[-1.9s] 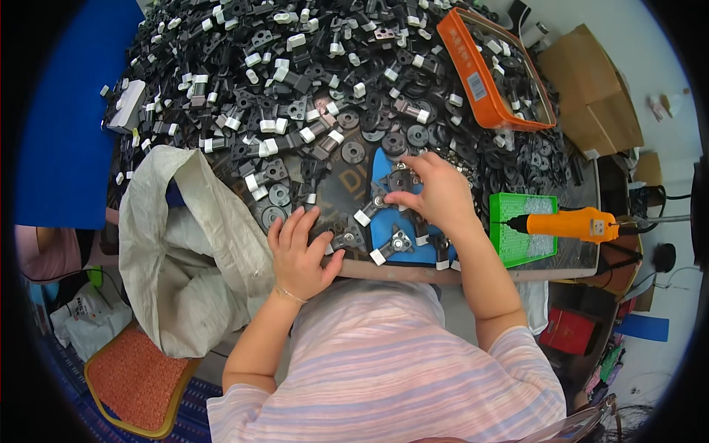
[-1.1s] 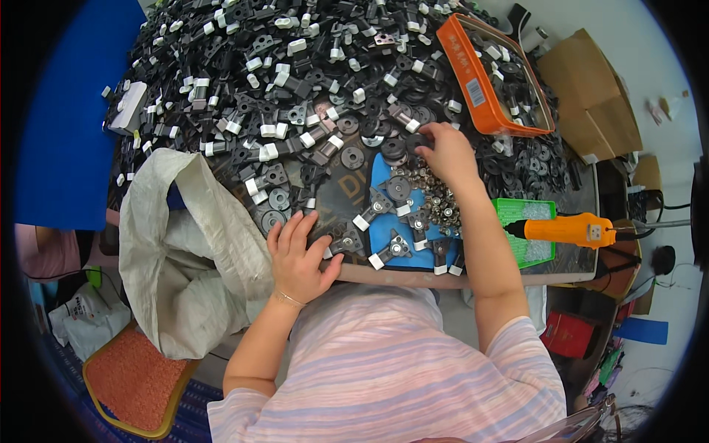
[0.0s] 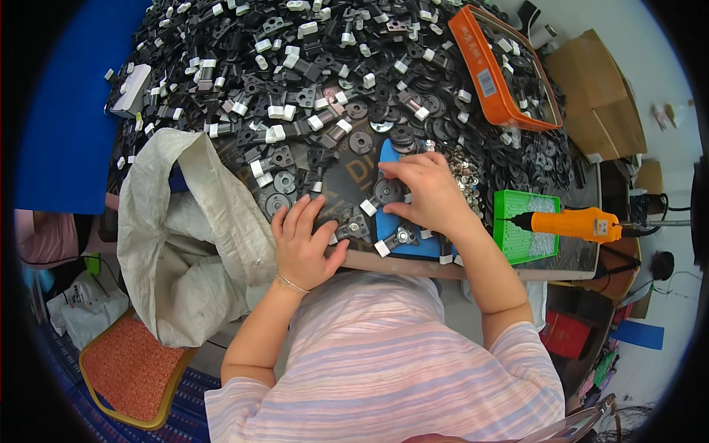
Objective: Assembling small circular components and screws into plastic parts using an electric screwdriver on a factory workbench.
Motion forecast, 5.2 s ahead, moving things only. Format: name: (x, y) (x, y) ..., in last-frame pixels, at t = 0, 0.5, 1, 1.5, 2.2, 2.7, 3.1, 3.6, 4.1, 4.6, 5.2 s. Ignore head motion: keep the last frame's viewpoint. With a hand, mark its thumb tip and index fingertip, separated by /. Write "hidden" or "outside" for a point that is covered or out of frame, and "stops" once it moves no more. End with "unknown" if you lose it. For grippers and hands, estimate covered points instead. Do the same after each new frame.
dark grey plastic disc: hidden hidden (415, 129) (417, 134) (356, 227) stops
dark grey plastic disc: (361, 142) (361, 142) (361, 142) (361, 142) (361, 142) (361, 142) (362, 143) (361, 139) (389, 170) (423, 209) (424, 210)
right hand: (391, 210)/(384, 169) (399, 145)/(408, 128) (420, 129)/(420, 122) (419, 145)/(420, 122) (368, 242)/(352, 217) (369, 245)/(355, 216) (362, 155)/(359, 129) (367, 152)/(361, 127) (393, 166)/(388, 154) (429, 228)/(428, 207) (422, 229)/(430, 198)

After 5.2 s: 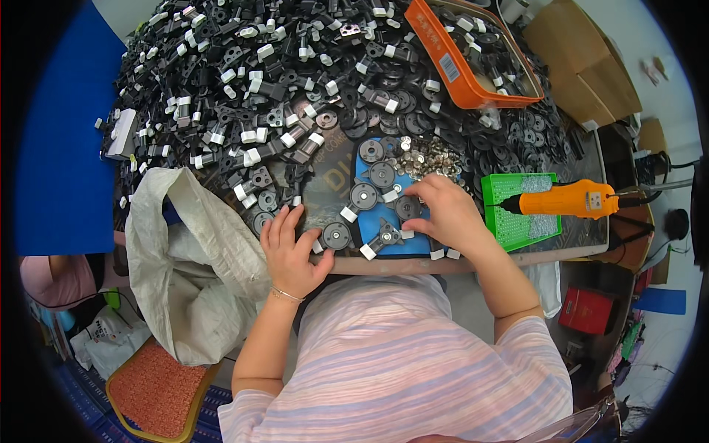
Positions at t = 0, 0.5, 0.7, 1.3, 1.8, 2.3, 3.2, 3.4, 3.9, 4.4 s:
dark grey plastic disc: hidden hidden hidden hidden hidden (424, 142) (398, 216) (390, 239) stops
dark grey plastic disc: hidden hidden hidden hidden hidden (422, 147) (413, 174) stops
right hand: (409, 227)/(412, 195) (406, 229)/(410, 197) (407, 229)/(411, 199) (432, 152)/(437, 140) (426, 122)/(438, 118) (426, 147)/(428, 140) (408, 230)/(396, 197) (401, 255)/(384, 230) (397, 252)/(384, 224) (420, 152)/(423, 138)

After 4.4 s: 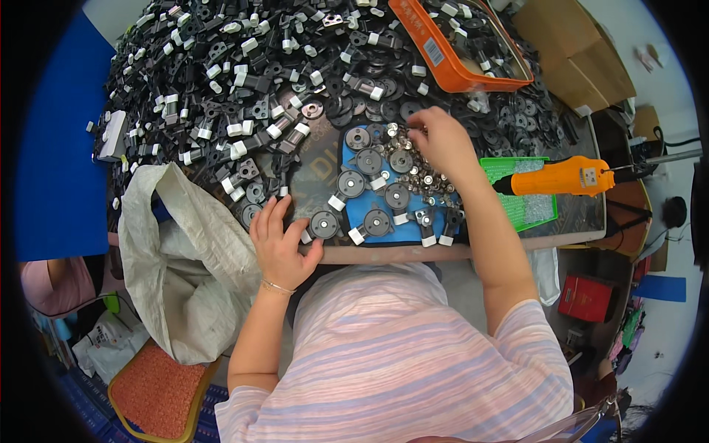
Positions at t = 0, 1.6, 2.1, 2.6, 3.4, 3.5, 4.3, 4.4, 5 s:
right hand: (409, 138)/(411, 125) (436, 231)/(423, 202) (441, 232)/(428, 196) (428, 241)/(426, 203) (433, 238)/(425, 211) (434, 238)/(425, 211) (331, 108)/(357, 96) (332, 115)/(350, 94) (384, 144)/(389, 141)

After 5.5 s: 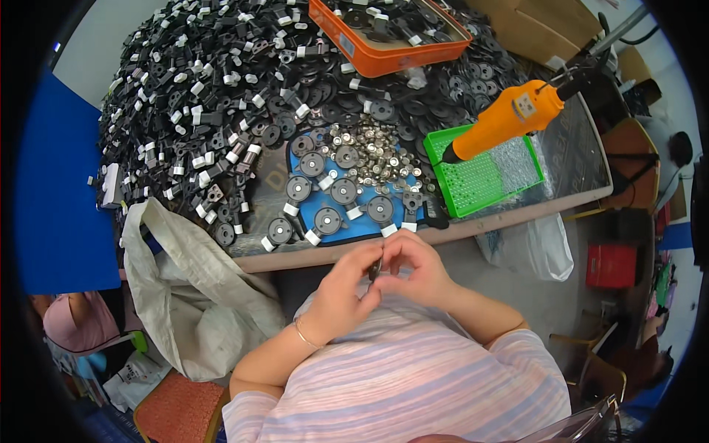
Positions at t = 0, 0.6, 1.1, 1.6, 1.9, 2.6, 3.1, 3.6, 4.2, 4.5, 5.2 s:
dark grey plastic disc: (374, 269) (391, 256) (336, 283) (342, 284) (344, 285) (349, 285) (357, 278) (367, 271) (398, 247) (403, 240) (411, 205)
small silver metal bushing: hidden hidden hidden hidden (401, 165) (417, 193) (409, 196) (409, 199) (411, 204) (411, 204) hidden
left hand: (376, 282)/(380, 248) (392, 259)/(400, 244) (337, 282)/(344, 269) (342, 283)/(349, 271) (345, 286)/(351, 272) (353, 288)/(357, 273) unknown
right hand: (376, 281)/(382, 262) (407, 256)/(406, 225) (403, 167)/(402, 166) (407, 164)/(407, 164) (407, 165)/(408, 164) (425, 202)/(425, 200) (418, 209)/(419, 206) (419, 209)/(419, 205) (409, 263)/(399, 232) (411, 254)/(406, 227) (429, 226)/(437, 208)

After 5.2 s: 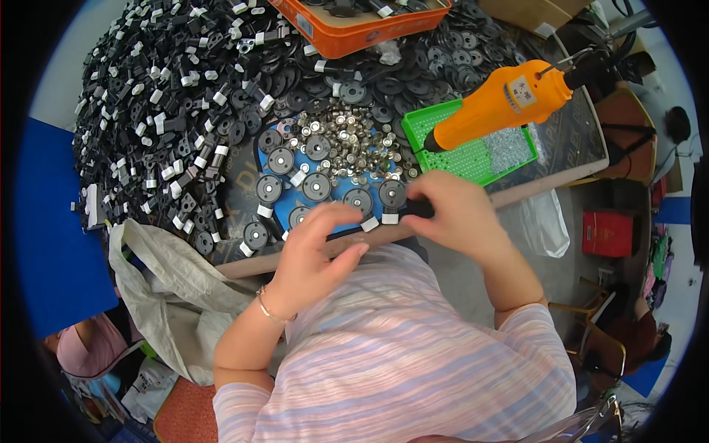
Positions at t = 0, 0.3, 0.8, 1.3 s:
orange electric screwdriver: (502, 104) (502, 104) (536, 116) (507, 122)
left hand: (360, 251)/(358, 221) (389, 217)/(389, 177) stops
right hand: (412, 216)/(419, 196) (461, 160)/(515, 80) (502, 108)/(506, 80) (460, 112)/(472, 97)

